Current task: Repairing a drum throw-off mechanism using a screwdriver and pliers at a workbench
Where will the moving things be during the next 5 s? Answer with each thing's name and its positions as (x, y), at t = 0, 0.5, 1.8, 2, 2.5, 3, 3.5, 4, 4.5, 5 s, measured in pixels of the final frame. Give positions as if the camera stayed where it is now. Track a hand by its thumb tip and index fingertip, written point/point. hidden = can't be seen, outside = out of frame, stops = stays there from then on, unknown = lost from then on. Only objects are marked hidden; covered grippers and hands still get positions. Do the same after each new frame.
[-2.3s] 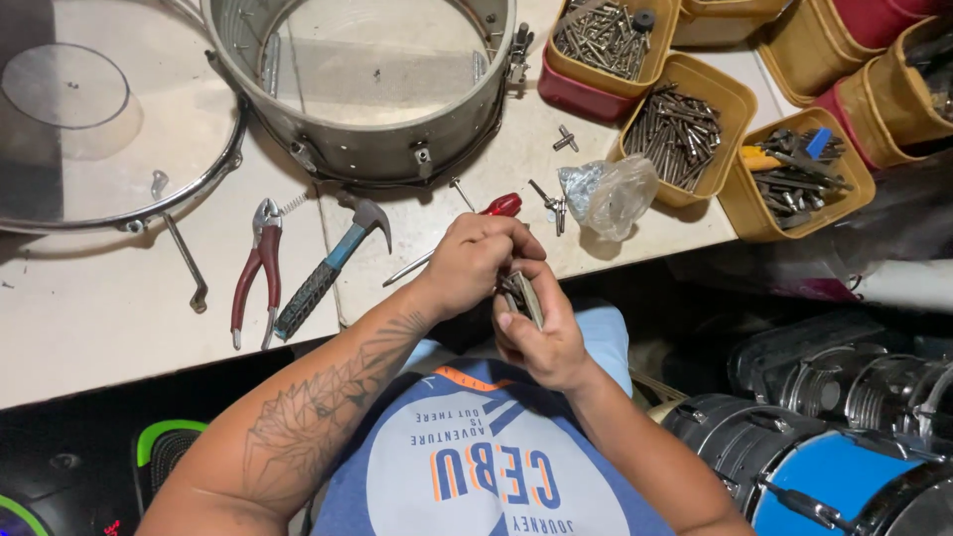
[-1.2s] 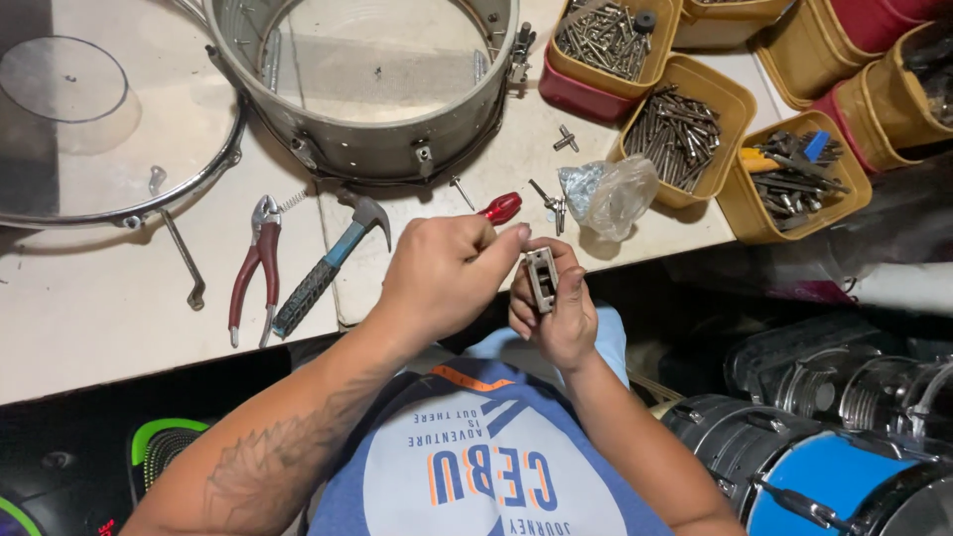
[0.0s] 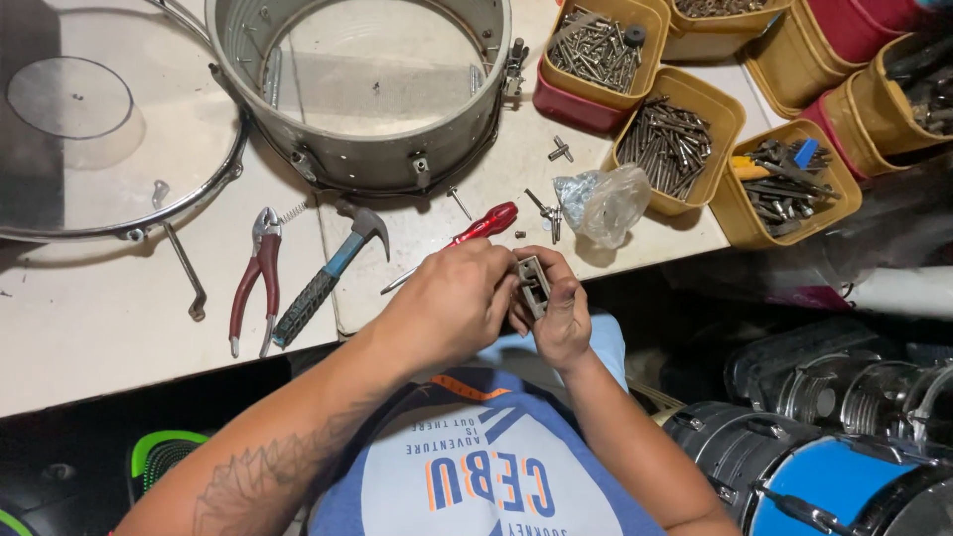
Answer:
metal drum throw-off mechanism: (533, 286) (541, 293) (524, 293) (521, 298) (525, 291) (519, 289) (509, 296) (512, 276) (503, 267) (495, 274)
left hand: (515, 282)/(498, 285) (518, 291)/(503, 289) (505, 305)/(500, 300) (504, 290)/(495, 292) (485, 288)/(486, 290) (497, 290)/(498, 290) (494, 300)/(484, 296) (465, 279)/(477, 257) (507, 288)/(515, 253) (486, 284)/(497, 251)
right hand: (577, 277)/(515, 255) (589, 268)/(506, 274) (559, 264)/(495, 270) (548, 265)/(493, 274) (556, 250)/(492, 273) (547, 257)/(493, 268) (530, 264)/(483, 282) (535, 243)/(489, 253) (527, 229)/(490, 253) (510, 264)/(496, 265)

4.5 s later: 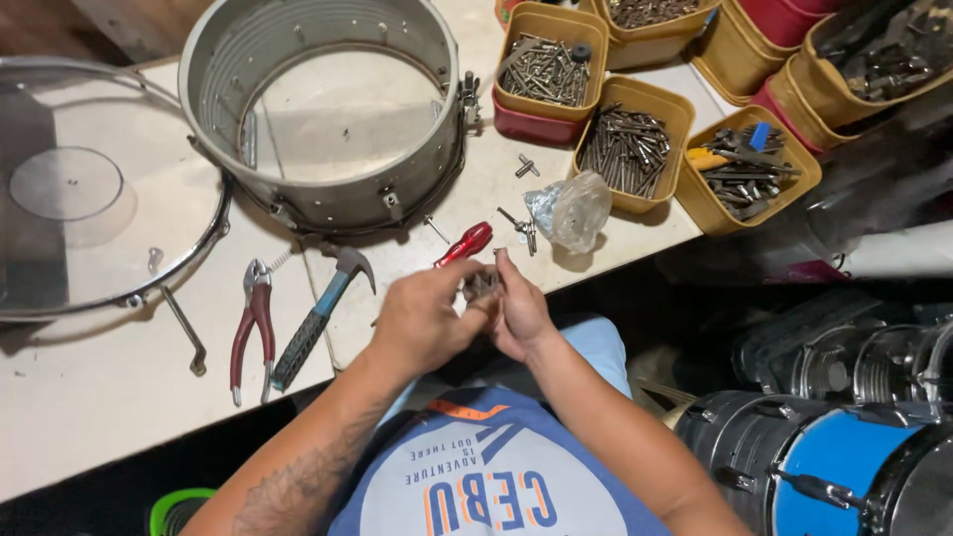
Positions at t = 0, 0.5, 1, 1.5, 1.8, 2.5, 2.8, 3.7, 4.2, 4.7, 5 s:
metal drum throw-off mechanism: (479, 286) (474, 294) (489, 288) (488, 290) (485, 297) (482, 309) (482, 309) (477, 308) (467, 299) (458, 284) (477, 291)
left hand: (483, 306)/(486, 271) (465, 304)/(472, 272) (454, 292)/(462, 283) (468, 308)/(463, 307) (470, 312)/(459, 316) (468, 302)/(451, 305) (459, 302)/(449, 305) (478, 321)/(471, 306) (470, 316)/(462, 298) (455, 299)/(437, 290) (478, 316)/(465, 294)
right hand: (500, 247)/(468, 275) (488, 283)/(475, 286) (504, 287)/(484, 256) (508, 289)/(486, 260) (506, 295)/(484, 267) (497, 305)/(472, 278) (497, 300)/(471, 275) (480, 279)/(466, 275) (483, 271)/(461, 270) (487, 275)/(471, 270) (491, 272)/(470, 276)

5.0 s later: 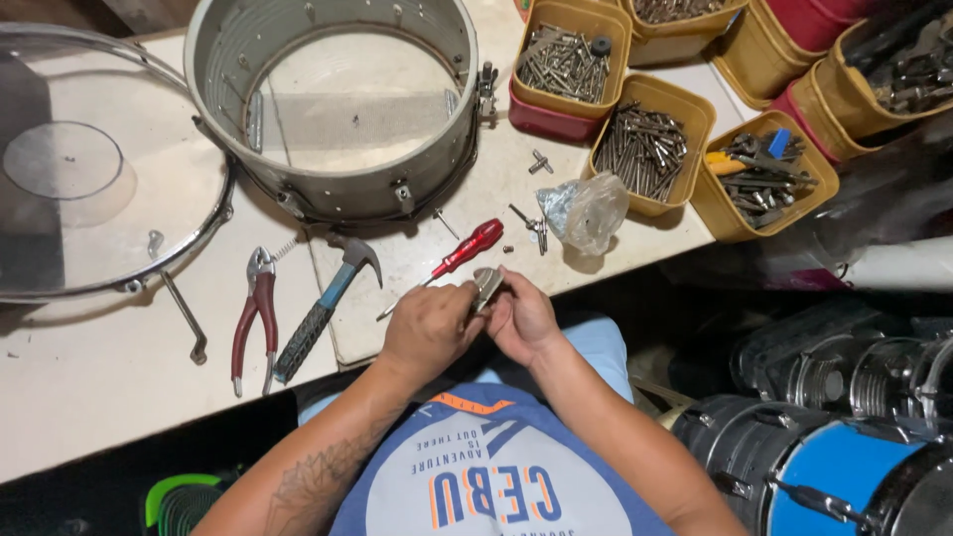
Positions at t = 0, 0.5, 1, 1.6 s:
metal drum throw-off mechanism: (485, 289) (483, 294) (466, 294) (457, 304)
left hand: (487, 315)/(475, 293) (488, 312)/(473, 289) (474, 307)/(452, 292) (465, 318)/(443, 304)
right hand: (500, 270)/(478, 272) (499, 276)/(475, 273) (514, 286)/(503, 258) (570, 279)/(581, 253)

